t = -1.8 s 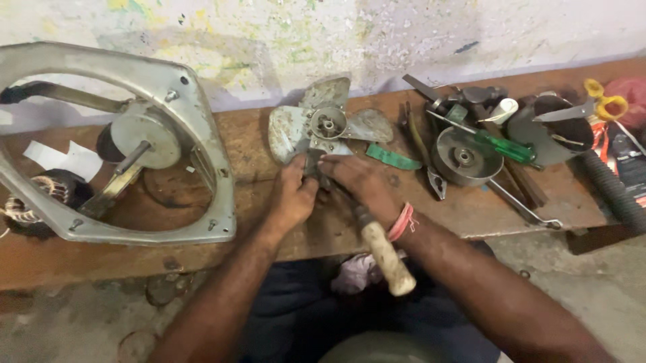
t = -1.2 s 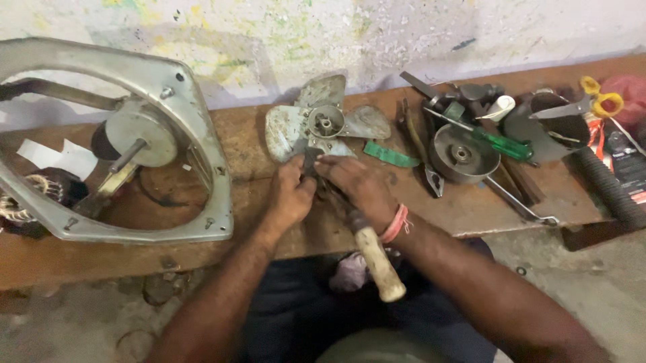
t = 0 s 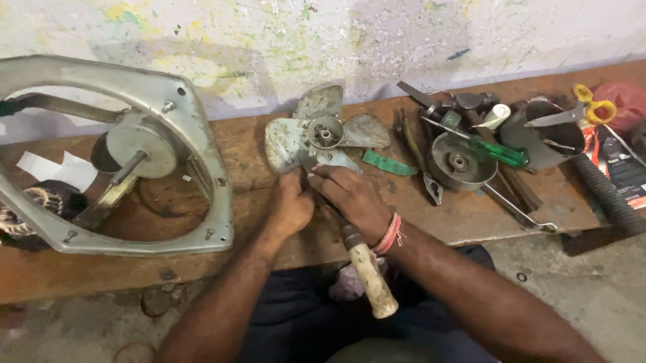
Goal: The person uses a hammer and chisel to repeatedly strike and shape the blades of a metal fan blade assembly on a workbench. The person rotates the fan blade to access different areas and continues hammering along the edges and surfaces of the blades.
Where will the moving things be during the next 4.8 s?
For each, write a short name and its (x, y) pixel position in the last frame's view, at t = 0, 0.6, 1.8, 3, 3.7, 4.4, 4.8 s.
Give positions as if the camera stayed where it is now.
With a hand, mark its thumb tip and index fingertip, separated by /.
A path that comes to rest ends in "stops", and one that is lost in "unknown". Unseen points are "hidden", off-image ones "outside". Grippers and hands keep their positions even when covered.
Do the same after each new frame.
metal four-blade fan propeller: (325, 133) (321, 130) (311, 135) stops
wooden-handled chisel: (350, 234) (351, 226) (387, 218) (399, 162) (406, 161) (409, 172) (409, 172)
left hand: (314, 182)/(321, 174) (312, 179)/(318, 166) (313, 162)/(332, 119) (323, 143)/(331, 118) stops
right hand: (320, 202)/(308, 174) (322, 196)/(313, 172) (363, 192)/(356, 175) (364, 159)/(354, 145) (372, 166)/(352, 148) (366, 173)/(355, 158) (362, 167)/(355, 157)

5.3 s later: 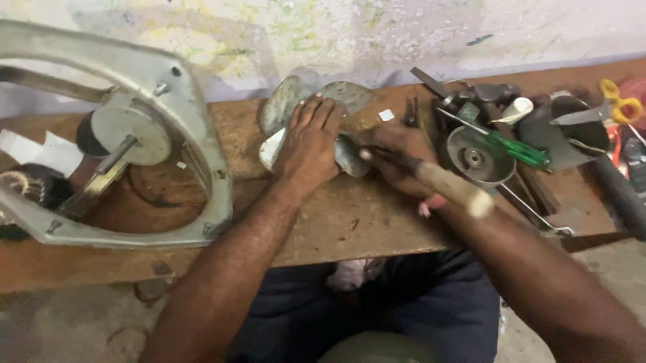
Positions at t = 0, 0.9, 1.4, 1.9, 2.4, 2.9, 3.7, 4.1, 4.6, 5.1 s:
wooden-handled chisel: (411, 165) (409, 151) (428, 171) (414, 169) (405, 157) (423, 176) (399, 151) (411, 148) (431, 173) (408, 154)

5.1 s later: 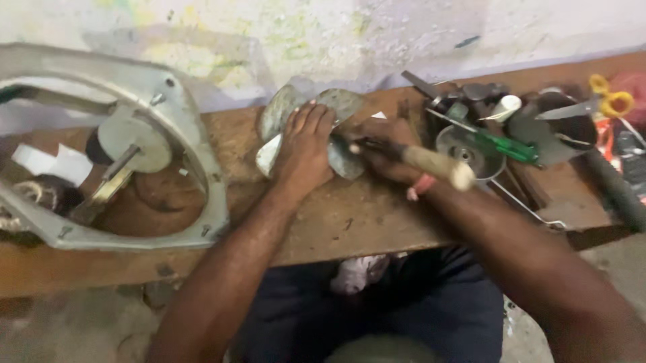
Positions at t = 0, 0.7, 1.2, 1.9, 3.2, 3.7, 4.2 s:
wooden-handled chisel: (399, 153) (400, 156) (469, 136) (453, 152) (396, 196) (394, 177) (405, 197)
left hand: (326, 154)/(331, 111) (326, 157)/(331, 114) (327, 148)/(336, 105) (330, 145)/(308, 106) (332, 136)/(336, 113) stops
right hand: (363, 154)/(353, 140) (364, 156)/(357, 145) (405, 128)/(396, 120) (392, 140)/(392, 134) (375, 180)/(358, 165) (372, 171)/(359, 158) (373, 175)/(361, 160)

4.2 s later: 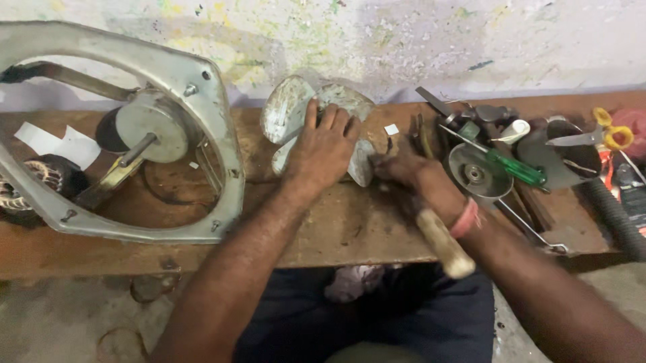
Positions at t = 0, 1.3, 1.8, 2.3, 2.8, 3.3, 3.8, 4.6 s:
wooden-handled chisel: (417, 208) (418, 201) (407, 186) (397, 177) (412, 195) (397, 177) (406, 181) (484, 160)
left hand: (350, 139)/(353, 118) (348, 141)/(353, 120) (347, 143)/(351, 120) (345, 141)/(351, 118) (345, 142)/(351, 120) (344, 140)/(351, 119) (341, 143)/(350, 118) (331, 162)/(348, 110)
right hand: (385, 184)/(376, 168) (381, 175)/(376, 159) (377, 168)/(365, 155) (375, 168)/(371, 154) (372, 172)/(368, 156) (375, 165)/(365, 150) (370, 164)/(366, 150) (418, 138)/(413, 123)

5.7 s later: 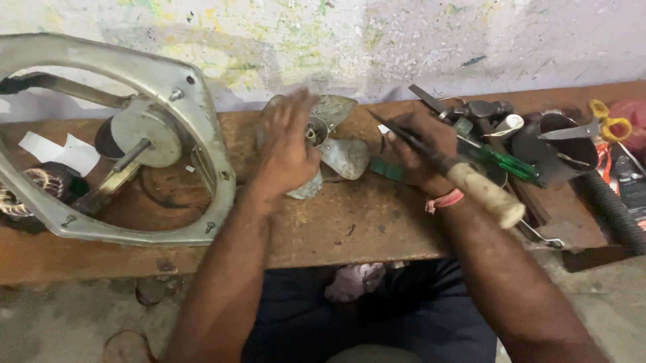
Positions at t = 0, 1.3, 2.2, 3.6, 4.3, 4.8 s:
metal four-blade fan propeller: (312, 134) (294, 122) (292, 122) (292, 125) stops
wooden-handled chisel: (446, 165) (388, 203) (384, 184) (378, 176) (377, 179) (365, 164)
left hand: (318, 148)/(315, 94) (328, 131)/(332, 105) (327, 131)/(329, 108) (325, 133)/(327, 109) (325, 133)/(326, 109) (327, 138)/(330, 113)
right hand: (391, 133)/(396, 128) (360, 180)/(352, 162) (361, 172)/(356, 157) (356, 161)/(343, 141) (354, 164)/(340, 145) (352, 149)/(333, 133)

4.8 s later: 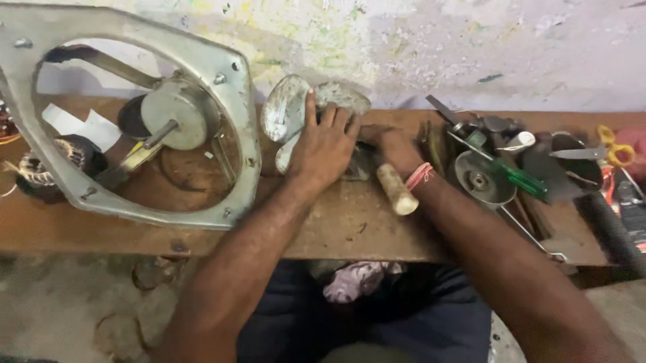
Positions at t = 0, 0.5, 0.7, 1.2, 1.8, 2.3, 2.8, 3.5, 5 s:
wooden-handled chisel: (381, 165) (480, 148) (481, 140) (487, 126) (449, 154) (413, 206) (410, 199) (406, 185) (405, 183)
left hand: (347, 137)/(353, 113) (336, 160)/(341, 109) (349, 149)/(361, 104) (371, 150)/(369, 146) (334, 154)/(342, 99) (341, 135)/(348, 111) (357, 137)/(354, 114) (355, 138)/(353, 114) (352, 136)/(351, 108)
right hand: (370, 150)/(352, 133) (422, 123)/(414, 111) (424, 130)/(412, 117) (443, 130)/(430, 124) (402, 143)/(401, 134) (382, 183)/(375, 169) (388, 178)/(379, 165) (385, 171)/(376, 156) (377, 164)/(366, 147)

